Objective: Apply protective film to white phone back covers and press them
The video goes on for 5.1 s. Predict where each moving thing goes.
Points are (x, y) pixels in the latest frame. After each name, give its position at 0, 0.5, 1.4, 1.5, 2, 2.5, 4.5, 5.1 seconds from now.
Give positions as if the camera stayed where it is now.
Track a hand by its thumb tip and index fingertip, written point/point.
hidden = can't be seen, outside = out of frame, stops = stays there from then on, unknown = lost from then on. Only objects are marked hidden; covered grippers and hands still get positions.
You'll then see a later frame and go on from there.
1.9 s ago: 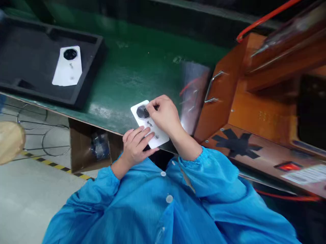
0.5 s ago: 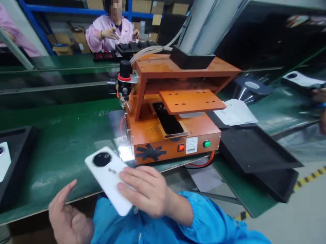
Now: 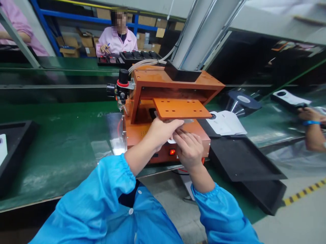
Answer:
white phone back cover: (172, 140) (167, 135) (162, 128) (162, 128) (170, 139) stops
white phone back cover: hidden (174, 147) (154, 192) (158, 194) hidden hidden hidden hidden
left hand: (182, 122)/(183, 121) (169, 154)/(170, 157) (146, 197)/(146, 199) (147, 197)/(148, 198) (143, 174)/(142, 180) (146, 174)/(143, 182) (88, 155)/(89, 153) (97, 154)/(97, 151)

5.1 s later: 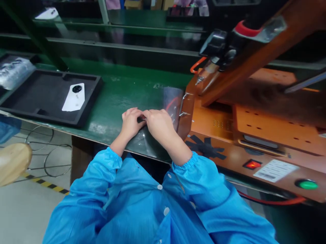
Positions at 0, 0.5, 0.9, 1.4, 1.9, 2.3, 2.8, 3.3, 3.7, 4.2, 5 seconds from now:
white phone back cover: (74, 97) (74, 97) (74, 97) (74, 97) (99, 117) (123, 137) (136, 145) (136, 145) (136, 145) (136, 145) (132, 144)
clear protective film piece: hidden hidden hidden hidden (155, 137) (151, 124) (131, 133) (130, 134) (130, 135) (130, 135) hidden
left hand: (144, 121)/(145, 119) (143, 123)/(146, 120) (150, 133)/(149, 117) (106, 96)/(102, 93) unknown
right hand: (148, 116)/(145, 118) (146, 120)/(145, 121) (152, 125)/(151, 127) (158, 152)/(158, 154) (156, 143)/(156, 151) (151, 123)/(151, 130) (137, 128)/(137, 132) (132, 129)/(134, 133) (133, 129)/(133, 133) (132, 129)/(132, 133) (139, 161)/(132, 153)

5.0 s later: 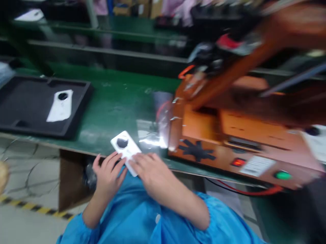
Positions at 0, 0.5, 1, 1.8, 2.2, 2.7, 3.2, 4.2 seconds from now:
white phone back cover: (244, 137) (244, 137) (244, 137) (257, 122) (264, 114) (199, 184) (201, 191) (206, 186)
white phone back cover: (128, 152) (209, 185) outside outside outside (281, 120) (265, 123) (256, 127)
left hand: (125, 166)/(126, 160) (141, 155)/(147, 148) (237, 137)/(218, 129) (311, 144)/(258, 127) (297, 111)/(301, 114) (198, 194)/(184, 202) (195, 196)/(198, 202) (201, 190)/(200, 194)
right hand: (136, 170)/(128, 162) (240, 215)/(221, 197) outside outside outside (272, 130)/(251, 125) (240, 124)/(243, 117) (231, 106)/(245, 97)

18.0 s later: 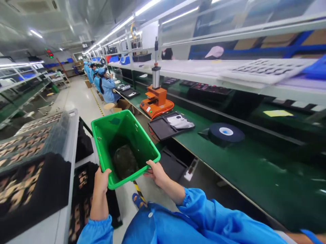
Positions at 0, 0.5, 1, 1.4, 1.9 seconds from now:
green plastic bin: (125, 147) (110, 106) (109, 98) (113, 105) (122, 111)
left hand: (109, 170)/(107, 165) (99, 116)/(98, 115) (99, 97)/(99, 98) (107, 102)/(108, 102) (118, 108)/(118, 108)
right hand: (144, 162)/(148, 161) (121, 116)/(124, 118) (117, 105)/(117, 109) (114, 111)/(114, 112) (120, 113)/(121, 114)

